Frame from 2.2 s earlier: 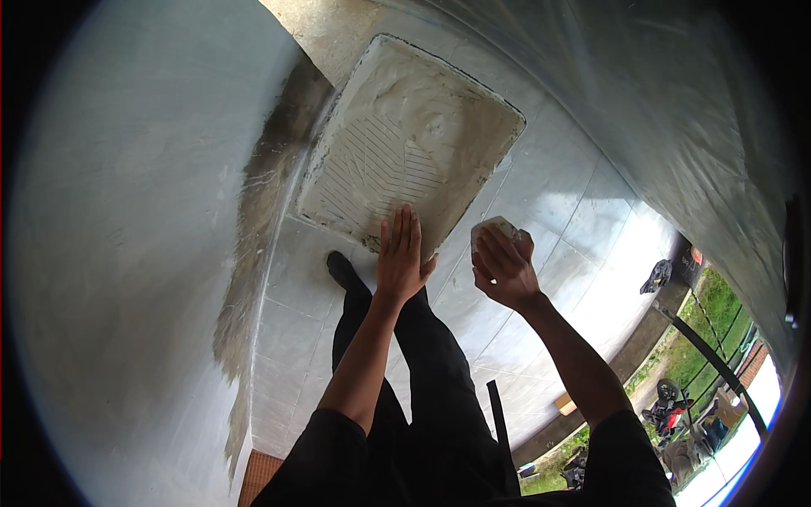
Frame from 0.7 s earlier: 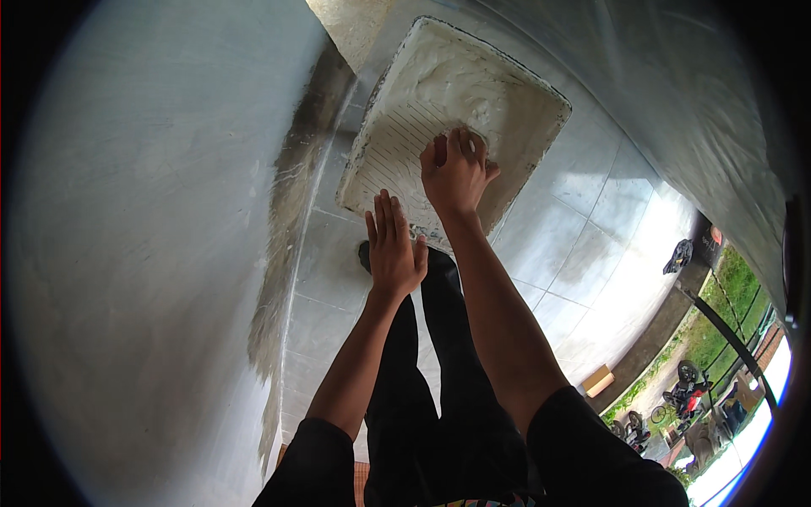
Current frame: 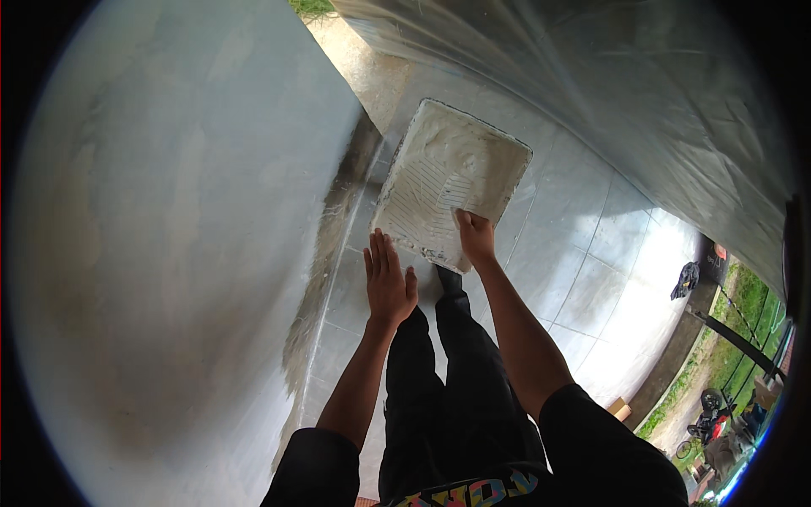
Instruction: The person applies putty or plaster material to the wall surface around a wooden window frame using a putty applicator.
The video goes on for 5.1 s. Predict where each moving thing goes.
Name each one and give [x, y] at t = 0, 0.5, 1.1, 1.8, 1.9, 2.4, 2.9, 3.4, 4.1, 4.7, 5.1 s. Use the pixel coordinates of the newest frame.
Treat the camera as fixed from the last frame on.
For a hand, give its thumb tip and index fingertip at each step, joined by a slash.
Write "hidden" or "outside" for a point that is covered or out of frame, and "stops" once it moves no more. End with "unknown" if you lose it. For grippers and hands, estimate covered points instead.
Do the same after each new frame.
red plastic putty applicator: [464, 221] [425, 236] [251, 351] outside outside outside outside outside [179, 497] [171, 495] [184, 491]
left hand: [405, 270]/[380, 237] [372, 302]/[331, 270] [266, 425]/[215, 419] [188, 498]/outside [185, 493]/outside [181, 493]/outside [182, 492]/[165, 505] [181, 492]/outside stops
right hand: [451, 215]/[448, 219] [447, 208]/[416, 201] [257, 339]/[231, 320] outside outside outside outside outside [186, 502]/[168, 500] [184, 500]/[166, 505] [194, 497]/[176, 498]

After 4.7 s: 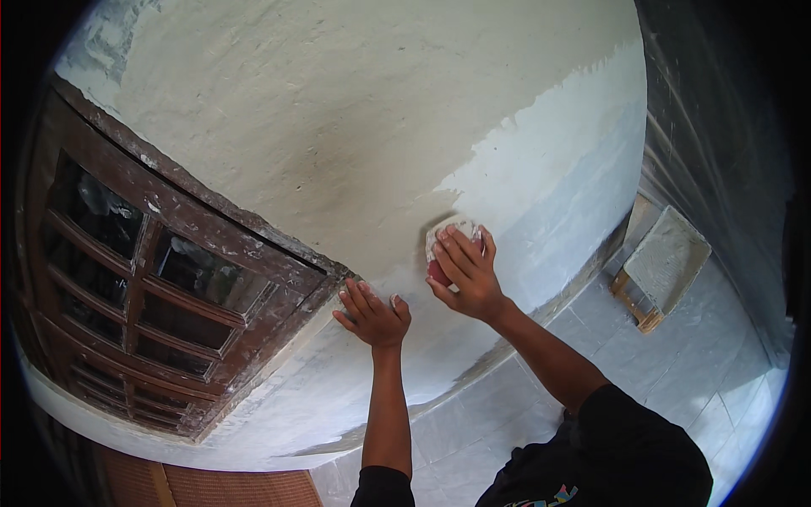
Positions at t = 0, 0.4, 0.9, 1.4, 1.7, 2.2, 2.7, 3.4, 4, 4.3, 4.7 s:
red plastic putty applicator: [452, 251] [451, 271] [448, 251] [441, 235] [442, 293] [443, 310] [441, 258] [451, 282] [456, 267] [460, 275] [434, 222]
right hand: [430, 279]/[434, 250] [430, 294]/[434, 266] [425, 281]/[429, 251] [415, 272]/[421, 238] [421, 314]/[423, 285] [424, 326]/[425, 296] [420, 279]/[421, 253] [430, 307]/[432, 280] [434, 295]/[437, 266] [439, 296]/[442, 269] [413, 251]/[415, 220]

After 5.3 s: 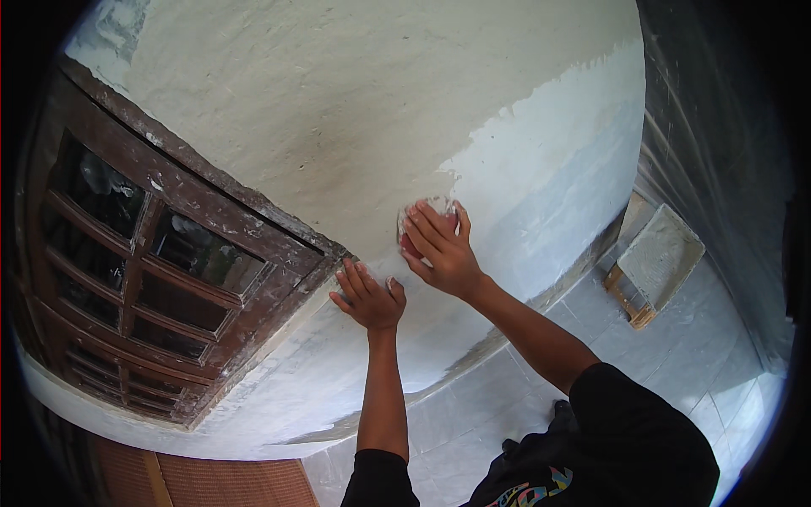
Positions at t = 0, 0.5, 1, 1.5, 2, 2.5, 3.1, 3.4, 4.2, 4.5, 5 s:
red plastic putty applicator: [427, 228] [428, 207] [415, 215] [445, 229] [446, 246] [448, 280] [444, 255] [456, 284] [461, 264] [454, 294] [534, 333]
right hand: [407, 252]/[407, 223] [409, 233]/[412, 199] [396, 253]/[397, 222] [423, 257]/[427, 225] [425, 275]/[426, 246] [428, 305]/[429, 280] [424, 281]/[426, 251] [440, 304]/[437, 285] [442, 287]/[443, 257] [436, 311]/[434, 289] [522, 341]/[527, 321]

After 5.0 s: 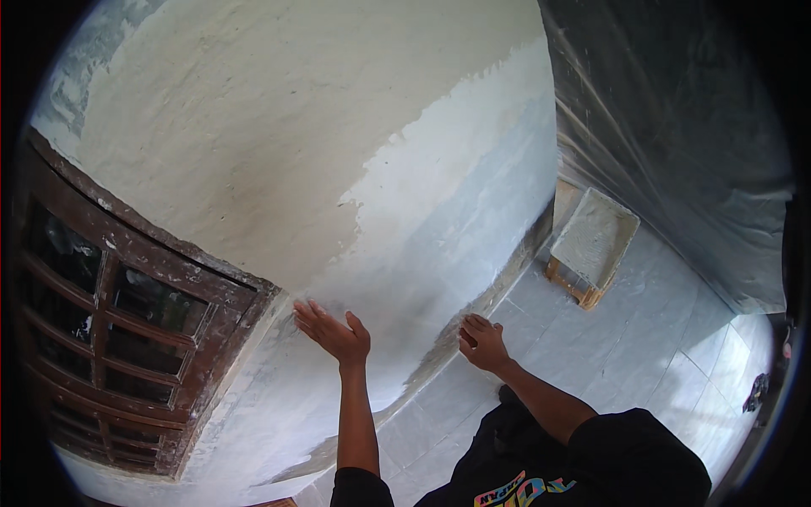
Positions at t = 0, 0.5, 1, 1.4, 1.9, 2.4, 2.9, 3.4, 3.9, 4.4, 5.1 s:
red plastic putty applicator: [471, 332] [560, 290] [593, 254] [592, 264] [570, 264] [488, 250] [370, 268] [368, 273] [357, 260] [360, 238] [360, 257]
left hand: [347, 311]/[308, 301] [527, 309]/[514, 278] [561, 282]/[556, 253] [560, 285]/[557, 260] [543, 277]/[532, 248] [476, 298]/[450, 270] [323, 319]/[283, 311] [315, 317]/[281, 312] stops
right hand: [462, 342]/[462, 323] [550, 295]/[557, 280] [585, 250]/[589, 251] [582, 259]/[589, 259] [579, 250]/[569, 254] [501, 228]/[479, 233] [372, 291]/[355, 257] [361, 300]/[350, 271] [344, 286]/[339, 257] [345, 258]/[345, 225] [349, 285]/[342, 258]

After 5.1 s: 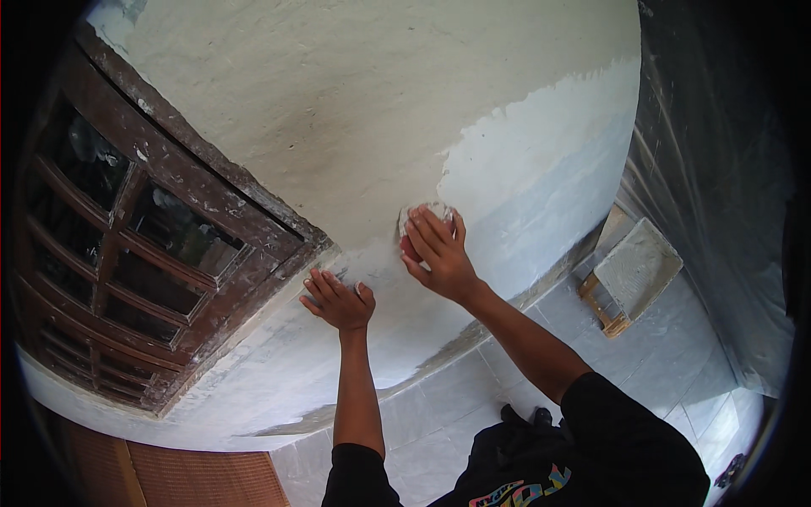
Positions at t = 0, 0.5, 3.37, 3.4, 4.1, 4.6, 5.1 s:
red plastic putty applicator: [426, 231] [428, 266] [643, 307] [644, 306] [635, 289] [636, 291] [621, 308]
left hand: [357, 281]/[321, 270] [356, 282]/[320, 271] [611, 309]/[618, 279] [614, 307]/[620, 279] [607, 292]/[617, 277] [606, 292]/[617, 279] [608, 279]/[616, 265]
right hand: [405, 257]/[406, 227] [407, 289]/[409, 259] [638, 305]/[641, 301] [640, 304]/[643, 300] [627, 285]/[638, 284] [627, 285]/[638, 286] [619, 303]/[618, 306]

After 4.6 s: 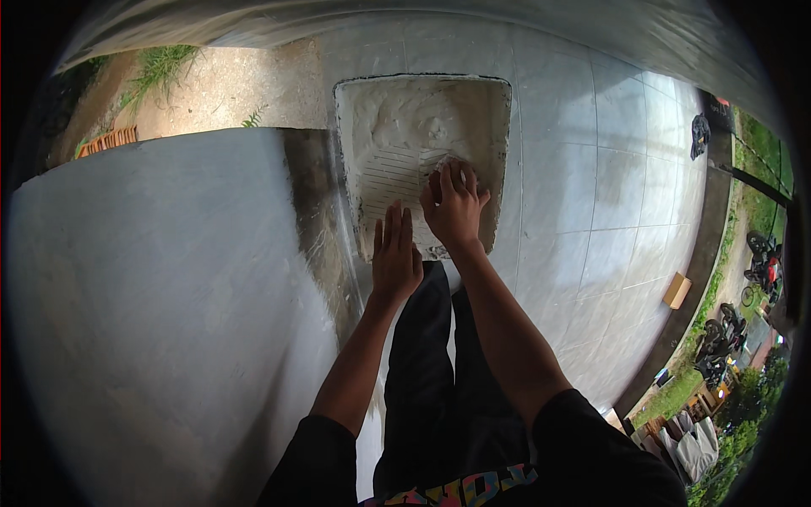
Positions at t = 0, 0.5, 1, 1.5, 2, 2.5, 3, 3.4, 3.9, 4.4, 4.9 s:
red plastic putty applicator: [450, 180] [452, 222] [436, 271] outside outside outside outside outside outside outside outside
left hand: [412, 247]/[405, 210] [399, 267]/[386, 230] unknown
right hand: [428, 188]/[444, 166] [443, 225]/[444, 220] [476, 226]/[401, 227] outside/[280, 505] outside outside outside outside outside outside outside

